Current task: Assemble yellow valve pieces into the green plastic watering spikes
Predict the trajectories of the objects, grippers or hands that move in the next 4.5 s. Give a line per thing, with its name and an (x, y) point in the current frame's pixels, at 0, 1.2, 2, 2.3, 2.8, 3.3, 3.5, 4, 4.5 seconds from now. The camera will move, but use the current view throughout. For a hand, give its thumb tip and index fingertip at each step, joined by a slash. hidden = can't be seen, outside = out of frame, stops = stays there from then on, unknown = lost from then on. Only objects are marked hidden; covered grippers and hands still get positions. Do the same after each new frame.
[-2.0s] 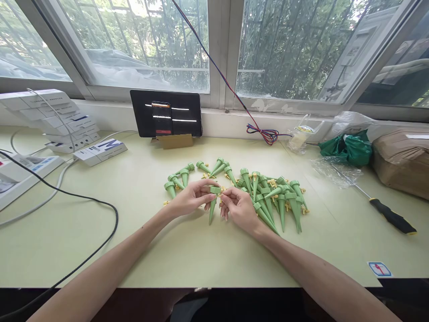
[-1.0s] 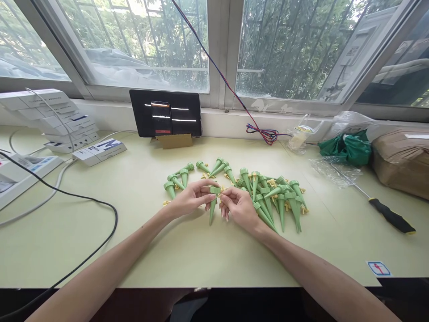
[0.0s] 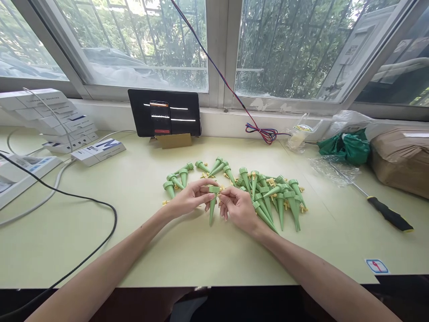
green plastic watering spike: (212, 202) (211, 202) (206, 202) (200, 190) (208, 207) (211, 211) stops
small yellow valve piece: (221, 192) (219, 193) (216, 196) (207, 190) (216, 204) stops
left hand: (216, 195)/(220, 188) (215, 192)/(221, 186) (215, 190)/(219, 194) (208, 179)/(207, 179) (218, 198)/(213, 198) (215, 198)/(208, 203) (213, 195)/(208, 200) (201, 179)/(194, 190) (206, 184)/(202, 191)
right hand: (219, 195)/(221, 202) (218, 195)/(219, 201) (221, 193)/(219, 205) (220, 193)/(220, 205) (225, 187)/(226, 199) stops

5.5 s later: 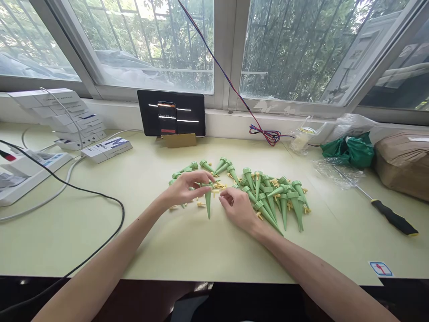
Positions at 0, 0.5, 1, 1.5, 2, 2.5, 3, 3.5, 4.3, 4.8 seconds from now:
left hand: (211, 189)/(207, 191) (208, 188)/(207, 185) (210, 189)/(210, 186) (212, 188)/(212, 188) (213, 189)/(214, 190) (212, 189)/(213, 191) (213, 189)/(214, 191) (214, 188)/(215, 191) (215, 189)/(218, 185) (216, 189)/(219, 185)
right hand: (221, 197)/(220, 201) (204, 215)/(197, 216) (220, 202)/(213, 206) (223, 194)/(217, 198) (225, 187)/(221, 191) (224, 189)/(223, 195) (221, 192)/(220, 195) (220, 195)/(219, 195) (221, 193)/(218, 191) (222, 191)/(221, 197)

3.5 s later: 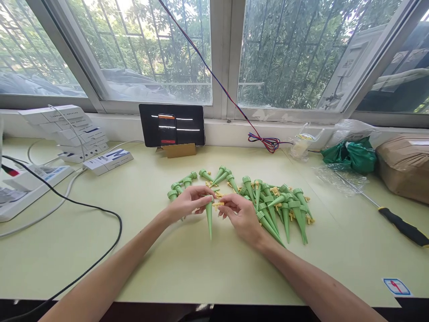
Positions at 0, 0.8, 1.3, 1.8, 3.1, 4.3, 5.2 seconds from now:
left hand: (214, 199)/(215, 201) (215, 199)/(218, 195) (216, 200)/(219, 195) (216, 201)/(218, 196) (219, 205)/(221, 199) stops
right hand: (220, 206)/(219, 205) (221, 204)/(218, 202) (222, 201)/(221, 207) (220, 204)/(220, 206) (220, 204)/(219, 209) (222, 200)/(222, 217) (222, 200)/(222, 211)

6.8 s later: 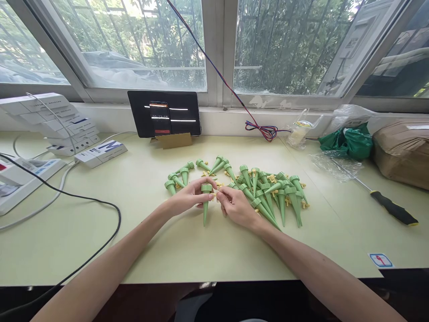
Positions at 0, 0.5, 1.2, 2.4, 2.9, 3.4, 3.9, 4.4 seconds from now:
green plastic watering spike: (206, 202) (206, 201) (208, 199) (207, 199) (210, 201) (212, 198) (218, 198) (228, 188)
left hand: (216, 195)/(216, 191) (216, 194)/(217, 191) (214, 186)/(216, 185) (213, 187)/(212, 184) (215, 190)/(215, 186) (216, 188)/(214, 186) (218, 193)/(217, 190) (210, 181)/(208, 188)
right hand: (218, 193)/(220, 204) (216, 192)/(217, 202) (219, 189)/(222, 199) (217, 189)/(216, 188) (214, 194)/(214, 191) (211, 204)/(214, 183) (217, 201)/(213, 188) (226, 190)/(224, 177)

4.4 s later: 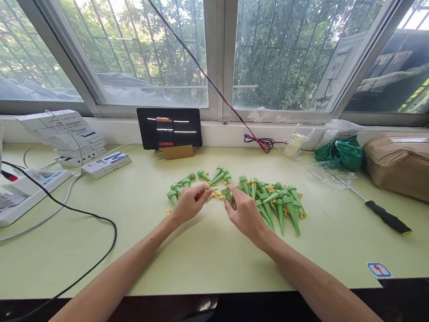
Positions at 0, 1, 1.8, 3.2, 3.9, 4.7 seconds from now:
green plastic watering spike: (229, 198) (236, 199) (239, 197) (241, 204) stops
left hand: (211, 191)/(209, 198) (211, 191)/(206, 201) (211, 192)/(207, 201) (210, 192)/(209, 199) (211, 195)/(209, 204) (212, 197)/(209, 207)
right hand: (227, 200)/(225, 187) (244, 193)/(242, 184) (238, 197)/(237, 189) (210, 216)/(213, 197) (215, 211)/(210, 201) (230, 180)/(226, 179)

